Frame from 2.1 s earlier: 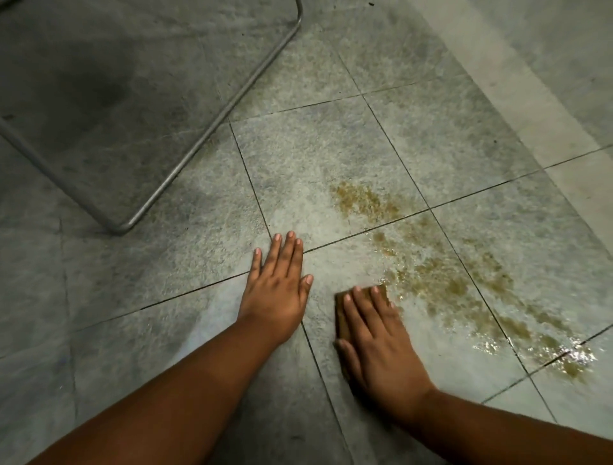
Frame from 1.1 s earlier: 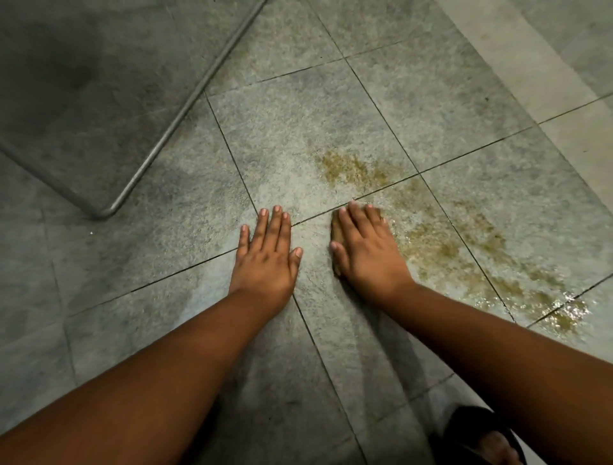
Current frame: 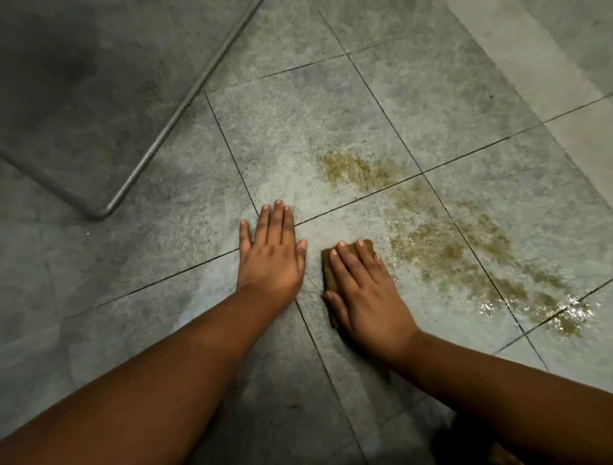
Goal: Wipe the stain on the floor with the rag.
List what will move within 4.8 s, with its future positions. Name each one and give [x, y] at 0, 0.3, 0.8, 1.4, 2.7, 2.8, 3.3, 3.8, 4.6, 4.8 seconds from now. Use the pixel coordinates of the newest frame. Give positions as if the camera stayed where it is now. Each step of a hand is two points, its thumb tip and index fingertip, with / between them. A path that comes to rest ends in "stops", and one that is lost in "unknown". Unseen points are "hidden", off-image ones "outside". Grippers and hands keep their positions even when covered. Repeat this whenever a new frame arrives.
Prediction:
folded olive-brown rag: [351, 280] [350, 186] [351, 223] [354, 189] [327, 124] [328, 129] [331, 164] [333, 176] [332, 183] [337, 194]
left hand: [300, 237]/[284, 202] [300, 214]/[285, 181] stops
right hand: [328, 292]/[332, 255] [330, 182]/[340, 157] [327, 223]/[335, 194] [330, 189]/[343, 163] [308, 119]/[319, 98] [307, 124]/[317, 103] [309, 161]/[319, 137] [308, 178]/[319, 149] [309, 183]/[319, 153] [314, 190]/[326, 162]

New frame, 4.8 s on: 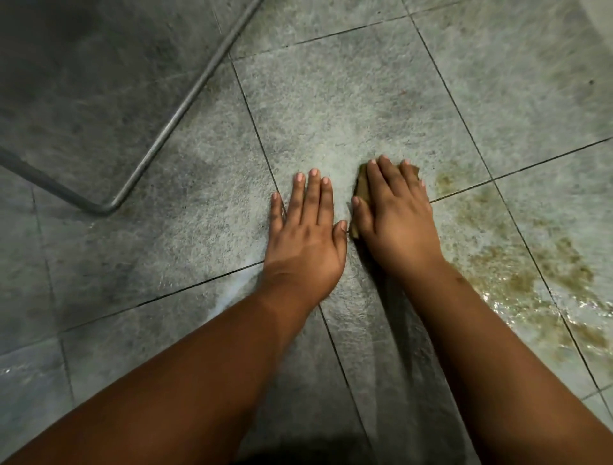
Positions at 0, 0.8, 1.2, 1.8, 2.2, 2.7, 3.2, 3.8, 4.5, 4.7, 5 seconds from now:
folded olive-brown rag: [386, 201] [399, 264] [411, 203] [445, 247] [449, 342] [451, 280] [450, 197] [442, 222] [439, 235] [455, 154] [439, 230]
left hand: [338, 219]/[322, 177] [339, 218]/[322, 176] [351, 237]/[333, 190] [382, 279]/[370, 231] [388, 278]/[377, 228] [387, 278]/[376, 230] [386, 279]/[376, 231] [385, 277]/[375, 231] [379, 247]/[365, 200] stops
right hand: [359, 196]/[375, 160] [368, 262]/[385, 222] [382, 200]/[399, 163] [419, 242]/[435, 205] [421, 348]/[423, 298] [421, 278]/[436, 235] [428, 190]/[445, 158] [418, 216]/[435, 181] [415, 229]/[427, 192] [435, 146]/[453, 120] [413, 224]/[431, 187]

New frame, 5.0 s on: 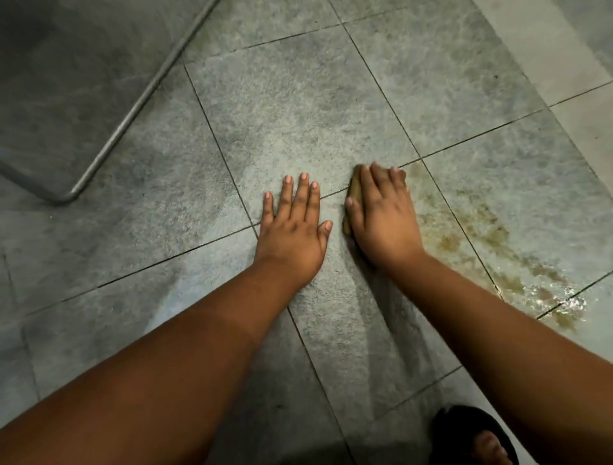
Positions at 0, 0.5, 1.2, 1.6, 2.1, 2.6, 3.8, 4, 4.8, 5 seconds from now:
folded olive-brown rag: [375, 201] [384, 132] [382, 141] [369, 221] [381, 182] [387, 152] [382, 217] [399, 166] [414, 143] [409, 188]
left hand: [327, 216]/[311, 177] [326, 217]/[311, 178] [326, 216]/[310, 178] [327, 216]/[311, 178] [326, 217]/[311, 179] [327, 216]/[311, 178] [326, 217]/[311, 178] [325, 216]/[311, 178] [326, 217]/[311, 179] [337, 222]/[324, 182]
right hand: [352, 197]/[366, 166] [365, 123]/[382, 103] [362, 132]/[377, 110] [345, 217]/[365, 187] [357, 177]/[378, 151] [368, 145]/[385, 122] [361, 208]/[381, 181] [382, 155]/[399, 134] [398, 135]/[414, 118] [386, 185]/[400, 158]

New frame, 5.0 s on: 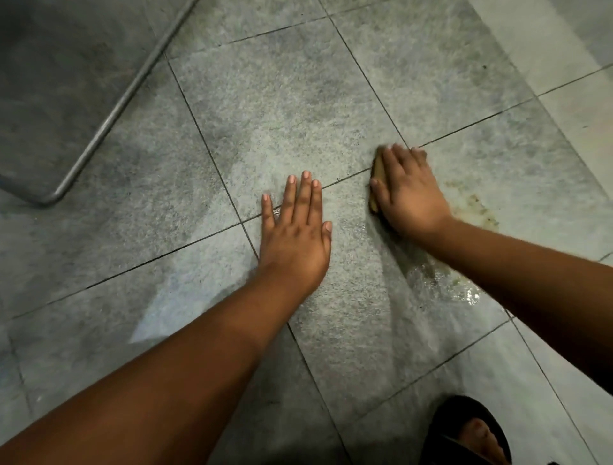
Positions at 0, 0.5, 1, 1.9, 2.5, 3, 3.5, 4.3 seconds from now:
folded olive-brown rag: [398, 179] [423, 185] [411, 273] [411, 197] [404, 236] [403, 290] [417, 191] [395, 233]
left hand: [326, 215]/[311, 175] [342, 239]/[330, 199] stops
right hand: [375, 177]/[388, 150] [400, 182]/[412, 156] [387, 278]/[390, 240] [389, 193]/[403, 164] [380, 233]/[389, 202] [374, 295]/[386, 253] [393, 186]/[412, 160] [370, 236]/[383, 200]

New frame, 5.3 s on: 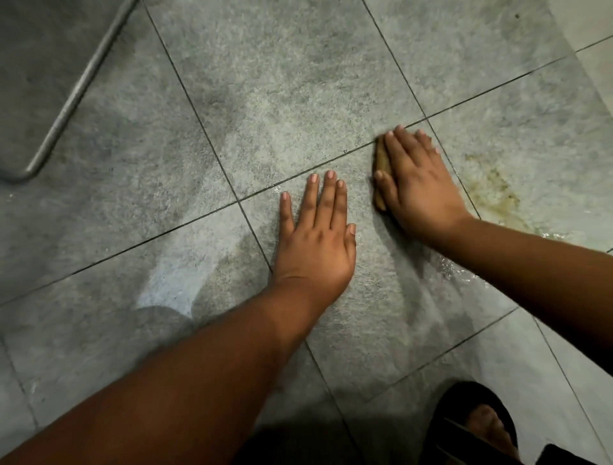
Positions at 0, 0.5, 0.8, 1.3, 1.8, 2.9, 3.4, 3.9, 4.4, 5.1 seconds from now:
folded olive-brown rag: [403, 172] [399, 236] [419, 136] [454, 126] [422, 139] [481, 275] [500, 196] [497, 234] [492, 278] [498, 250]
left hand: [348, 222]/[336, 178] [349, 222]/[335, 178] [348, 222]/[335, 178] [350, 223]/[334, 185] [384, 202]/[364, 161] [441, 241]/[426, 194] [435, 245]/[428, 198] stops
right hand: [378, 171]/[390, 139] [373, 244]/[379, 204] [400, 131]/[416, 101] [557, 54]/[536, 22] [385, 140]/[409, 98] [463, 285]/[461, 246] [480, 199]/[486, 169] [477, 234]/[481, 203] [465, 293]/[483, 248] [477, 253]/[487, 214]

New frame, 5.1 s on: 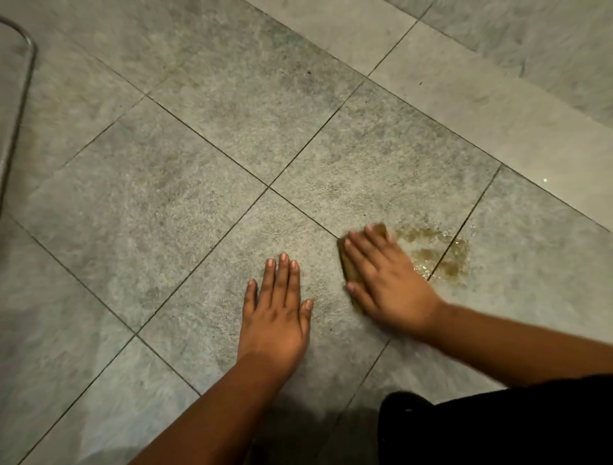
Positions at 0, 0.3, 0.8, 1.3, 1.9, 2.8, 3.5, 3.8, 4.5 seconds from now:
folded olive-brown rag: [370, 266] [362, 269] [367, 275] [353, 213] [363, 236] [373, 224] [377, 225] [391, 273] [380, 223]
left hand: [305, 297]/[288, 257] [305, 296]/[289, 258] [305, 298]/[288, 258] [305, 298]/[288, 258] [306, 297]/[288, 259] [327, 286]/[309, 249] stops
right hand: [347, 281]/[349, 240] [342, 286]/[341, 250] [345, 296]/[346, 251] [329, 222]/[333, 183] [342, 246]/[343, 207] [350, 233]/[353, 196] [356, 237]/[355, 199] [369, 289]/[371, 247] [354, 234]/[359, 196]

